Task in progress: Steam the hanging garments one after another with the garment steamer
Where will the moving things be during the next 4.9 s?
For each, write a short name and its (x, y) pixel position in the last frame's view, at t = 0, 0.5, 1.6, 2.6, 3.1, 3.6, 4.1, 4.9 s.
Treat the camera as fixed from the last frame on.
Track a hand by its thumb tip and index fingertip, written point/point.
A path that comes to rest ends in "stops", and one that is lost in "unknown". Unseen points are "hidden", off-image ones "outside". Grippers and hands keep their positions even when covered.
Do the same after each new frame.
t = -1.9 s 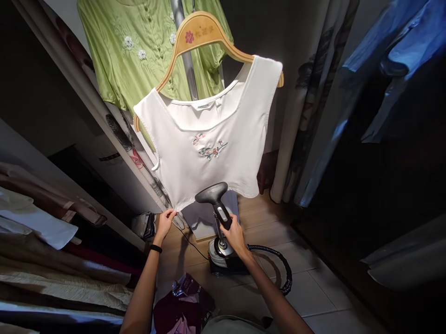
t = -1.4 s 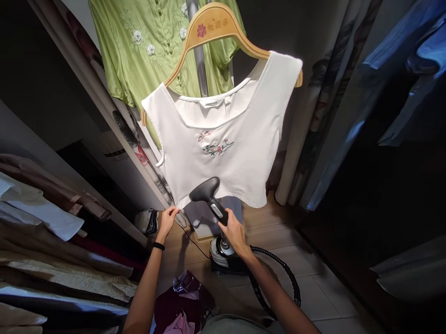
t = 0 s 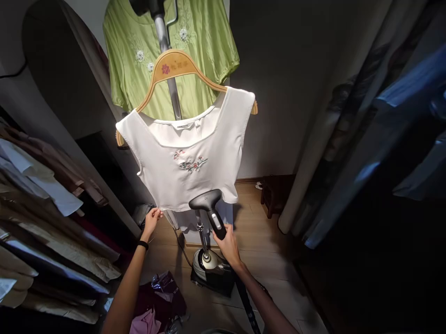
black garment steamer head: (208, 205) (231, 161) (208, 203) (244, 200) (226, 193) (231, 189) (235, 211) (245, 217)
white embroidered top on wooden hanger: (190, 160) (183, 164) (182, 162) (186, 180) (179, 177) (188, 173) (201, 168) (212, 170)
left hand: (161, 210)/(161, 211) (163, 215)/(161, 219) (160, 216)/(157, 220) (247, 143)/(241, 143) (231, 155)/(230, 149) (239, 147)/(238, 146) (253, 140)/(249, 142) (264, 143)/(261, 147)
right hand: (215, 231)/(222, 226) (235, 196)/(244, 190) (218, 230)/(223, 224) (257, 230)/(262, 226) (242, 222)/(246, 217) (244, 220)/(248, 215) (247, 240)/(251, 235) (255, 246)/(259, 242)

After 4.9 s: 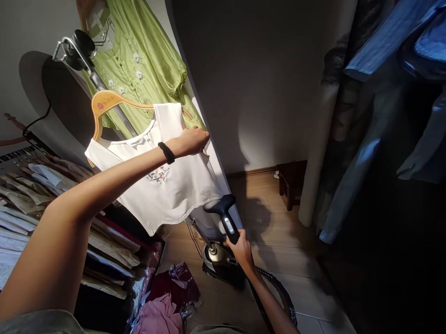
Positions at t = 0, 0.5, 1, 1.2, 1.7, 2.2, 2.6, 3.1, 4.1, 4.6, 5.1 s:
black garment steamer head: (223, 210) (244, 214) (190, 195) (195, 197) (199, 192) (197, 193) (188, 193) (194, 188) (205, 203) (204, 190) (195, 197)
white embroidered top on wooden hanger: (155, 173) (157, 173) (147, 175) (145, 176) (145, 174) (146, 173) (145, 174) (145, 174) (146, 173) (147, 179) hidden
left hand: (198, 144)/(202, 146) (196, 146)/(201, 145) (192, 141)/(194, 140) (191, 138)/(193, 140) (190, 138)/(191, 141) (191, 143)/(193, 143) (193, 146)/(193, 144) (192, 148)/(192, 147) (189, 143)/(191, 144) (191, 140)/(194, 141) unknown
right hand: (229, 236)/(236, 233) (237, 240)/(251, 240) (199, 220)/(205, 216) (200, 219)/(207, 217) (198, 213)/(205, 212) (200, 215)/(206, 212) (196, 215)/(202, 211) (194, 213)/(200, 209) (210, 225)/(216, 222) (214, 216)/(220, 209) (207, 217)/(211, 211)

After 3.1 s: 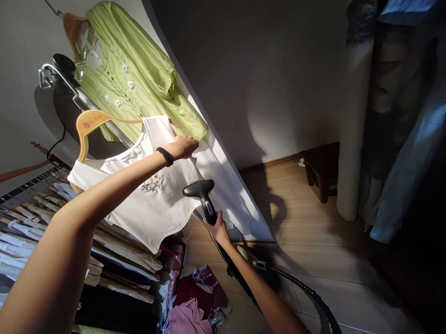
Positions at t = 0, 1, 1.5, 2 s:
black garment steamer head: (202, 193) (216, 207) (212, 195) (205, 202)
left hand: (191, 152)/(191, 151) (186, 147)/(190, 147) (189, 143)/(193, 143) unknown
right hand: (205, 220)/(211, 215) (225, 232)/(232, 228) (226, 224)/(233, 215) (220, 224)/(224, 217)

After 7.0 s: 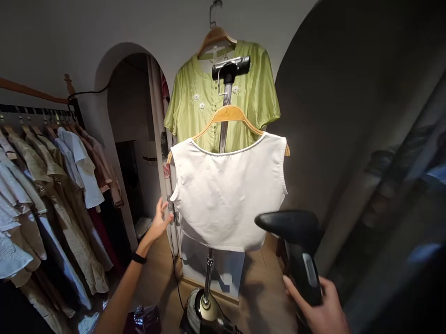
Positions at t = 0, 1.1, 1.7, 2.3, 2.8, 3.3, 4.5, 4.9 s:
black garment steamer head: hidden (215, 224) (195, 163) (196, 205) (192, 231) (185, 212) (203, 234) (201, 231)
white embroidered top on wooden hanger: (227, 193) (223, 185) (229, 187) (229, 186) (228, 186) (230, 188) (222, 185) (221, 185)
left hand: (173, 208)/(162, 192) (177, 222)/(177, 223) (177, 229)/(178, 229) (174, 234)/(175, 234) (170, 235)/(172, 234) (170, 239)/(171, 239) (173, 195)/(172, 193) (180, 185)/(181, 186)

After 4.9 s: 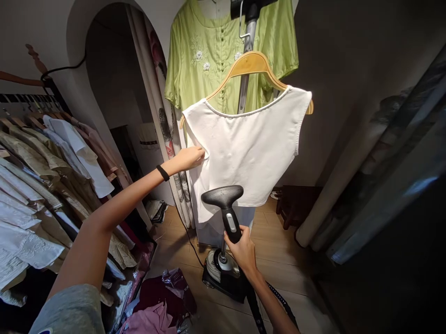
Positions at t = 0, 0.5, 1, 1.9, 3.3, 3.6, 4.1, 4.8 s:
black garment steamer head: (225, 201) (201, 187) (201, 182) (202, 193) (211, 188) (214, 184) (222, 172) (205, 176)
left hand: (202, 159)/(201, 160) (200, 158)/(200, 159) (199, 157)/(199, 157) (201, 157)/(202, 158) (200, 151)/(201, 151) (174, 139)/(170, 127) (201, 145)/(202, 133) (201, 137)/(196, 141)
right hand: (227, 231)/(237, 228) (210, 216)/(216, 210) (208, 213)/(215, 207) (210, 221)/(216, 214) (215, 217)/(222, 213) (217, 212)/(225, 208) (220, 201)/(230, 198) (206, 206)/(216, 202)

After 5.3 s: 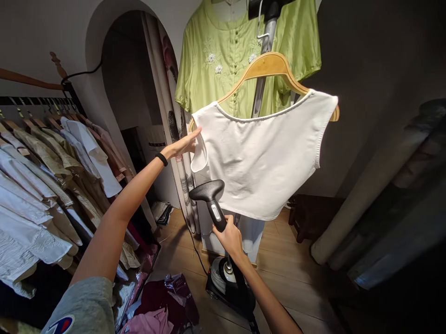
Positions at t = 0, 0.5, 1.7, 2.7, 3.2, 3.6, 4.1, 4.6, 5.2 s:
black garment steamer head: (210, 197) (211, 174) (236, 199) (203, 192) (207, 192) (211, 184) (214, 174) (214, 170) (215, 182)
white embroidered top on wooden hanger: (258, 161) (266, 158) (271, 157) (270, 159) stops
left hand: (201, 123)/(207, 140) (200, 212)/(202, 211) (199, 214)/(201, 211) (196, 220)/(199, 216) (197, 222)/(199, 217) (198, 221)/(199, 217) (200, 222)/(201, 218) (200, 225)/(201, 222) (199, 226)/(200, 224)
right hand: (216, 224)/(222, 219) (222, 205)/(229, 197) (252, 233)/(257, 226) (231, 210)/(227, 198) (234, 211)/(230, 199) (239, 209)/(237, 197) (237, 204)/(239, 192) (234, 203)/(237, 195) (239, 213)/(239, 205)

